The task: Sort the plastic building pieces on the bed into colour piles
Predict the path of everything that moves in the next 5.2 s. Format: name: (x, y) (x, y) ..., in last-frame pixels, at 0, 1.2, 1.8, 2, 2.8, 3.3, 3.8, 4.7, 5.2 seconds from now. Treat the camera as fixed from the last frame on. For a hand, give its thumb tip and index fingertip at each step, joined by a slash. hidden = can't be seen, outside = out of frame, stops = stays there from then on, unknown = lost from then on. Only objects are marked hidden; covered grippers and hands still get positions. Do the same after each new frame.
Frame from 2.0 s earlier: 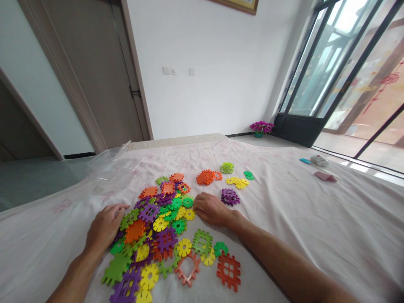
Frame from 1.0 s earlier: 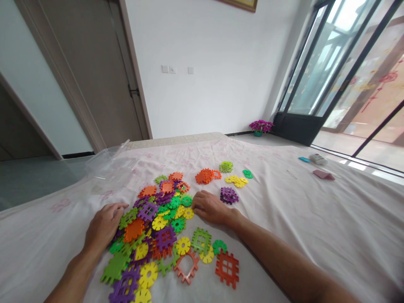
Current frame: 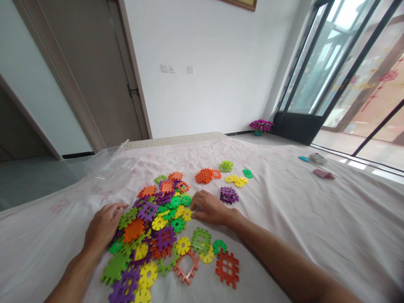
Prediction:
yellow flower-shaped disc: (187, 215) (191, 213) (196, 206) (196, 207) (195, 207) (195, 208) (195, 208) (203, 186) (210, 180)
right hand: (193, 217)/(192, 212) (189, 223)/(187, 213) (194, 208)/(191, 206) (195, 206)/(190, 206) (195, 205)/(190, 206) (195, 207)/(190, 207) (195, 206)/(189, 207) (204, 185)/(202, 180) (212, 181)/(210, 176)

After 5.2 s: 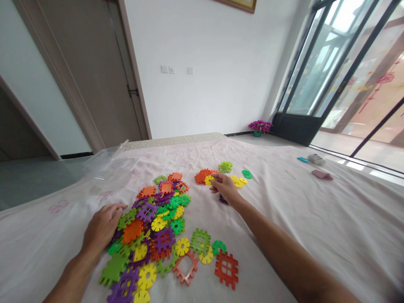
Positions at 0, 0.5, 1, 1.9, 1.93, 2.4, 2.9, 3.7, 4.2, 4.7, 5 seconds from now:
yellow flower-shaped disc: (210, 180) (226, 181) stops
lime green window square piece: (201, 242) (201, 242) (201, 242) (201, 242) (201, 242) (204, 235) (226, 168) stops
purple window square piece: (148, 212) (148, 212) (148, 212) (148, 212) (148, 212) (148, 212) (148, 212) (148, 212) (148, 212) (160, 213) (171, 215)
left hand: (122, 209)/(126, 208) (122, 209)/(126, 208) (121, 209)/(126, 207) (122, 209)/(126, 208) (122, 209)/(126, 208) (122, 209)/(126, 207) (122, 209)/(126, 207) (121, 209)/(126, 208) (122, 209)/(126, 207) (139, 205)/(144, 202) (153, 205)/(160, 196)
right hand: (211, 181)/(210, 177) (227, 176)/(223, 175) (212, 187)/(211, 185) (202, 241)/(200, 232) (202, 241)/(199, 232) (204, 233)/(200, 224) (224, 173)/(228, 167) (216, 228)/(213, 234) (200, 210)/(195, 207) (198, 206)/(192, 205) (197, 205)/(190, 204)

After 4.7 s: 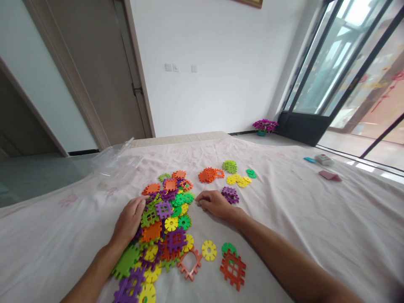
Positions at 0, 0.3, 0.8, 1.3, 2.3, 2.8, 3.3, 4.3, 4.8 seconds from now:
purple window square piece: (164, 210) (176, 212) (191, 213) (191, 213) (208, 190) (226, 194) (226, 194) (226, 194) hidden
orange window square piece: (233, 269) (233, 269) (239, 263) (213, 253) (173, 237) stops
left hand: (144, 202)/(149, 199) (158, 201)/(164, 193) outside/(260, 281) (179, 301)/(194, 254) (127, 201)/(135, 196) (134, 208)/(139, 205) stops
right hand: (202, 204)/(196, 203) (201, 203)/(194, 202) (202, 197)/(198, 195) (198, 203)/(194, 195) (210, 195)/(207, 184) (191, 195)/(183, 186) (181, 196)/(179, 195) (192, 191)/(184, 185) (174, 202)/(169, 198)

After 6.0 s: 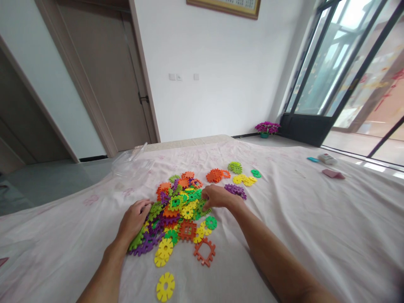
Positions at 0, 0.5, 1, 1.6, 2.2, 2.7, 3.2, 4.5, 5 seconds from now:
lime green toothed square piece: (200, 209) (217, 179) (234, 168) stops
green flower-shaped disc: hidden (201, 194) (201, 194) (201, 194) (201, 193) (233, 174) hidden (251, 160) (251, 160)
right hand: (205, 211)/(204, 202) (219, 179)/(222, 183) (226, 176)/(225, 171) (215, 180)/(215, 177) (202, 190)/(201, 192) (235, 173)/(233, 171) unknown

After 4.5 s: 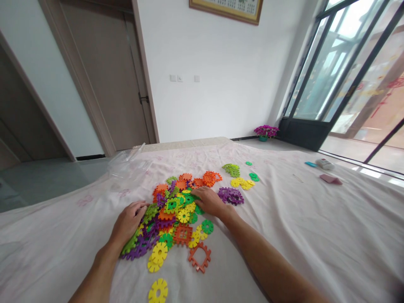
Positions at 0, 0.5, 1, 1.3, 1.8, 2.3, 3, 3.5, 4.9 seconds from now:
right hand: (196, 202)/(190, 195) (200, 191)/(198, 193) (202, 188)/(198, 185) (197, 199)/(193, 196) (193, 205)/(190, 198) (194, 207)/(193, 199) (194, 205)/(192, 197) (194, 206)/(192, 199) (194, 200)/(198, 201)

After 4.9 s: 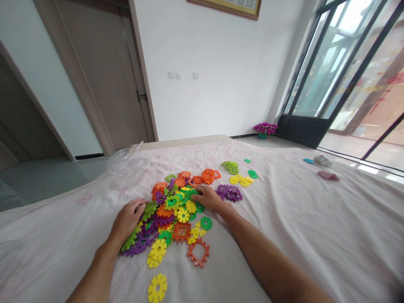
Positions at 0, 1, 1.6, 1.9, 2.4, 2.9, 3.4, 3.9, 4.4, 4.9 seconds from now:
orange open frame piece: (198, 252) (198, 252) (198, 252) (198, 252) (198, 252) (198, 252) (198, 252) (198, 252) (198, 252) (205, 246)
left hand: (145, 205)/(148, 204) (145, 205)/(148, 204) (145, 205)/(148, 204) (145, 205)/(148, 204) (145, 204)/(148, 203) (144, 205)/(148, 204) (145, 205)/(148, 204) (144, 205)/(147, 204) (158, 202)/(163, 200) (211, 248)/(211, 223)
right hand: (193, 198)/(197, 199) (196, 200)/(190, 191) (196, 206)/(185, 201) (195, 206)/(185, 200) (194, 206)/(186, 202) (194, 206)/(189, 207) (194, 207)/(188, 207) (192, 205)/(188, 206) (200, 187)/(197, 185) (195, 193)/(190, 191)

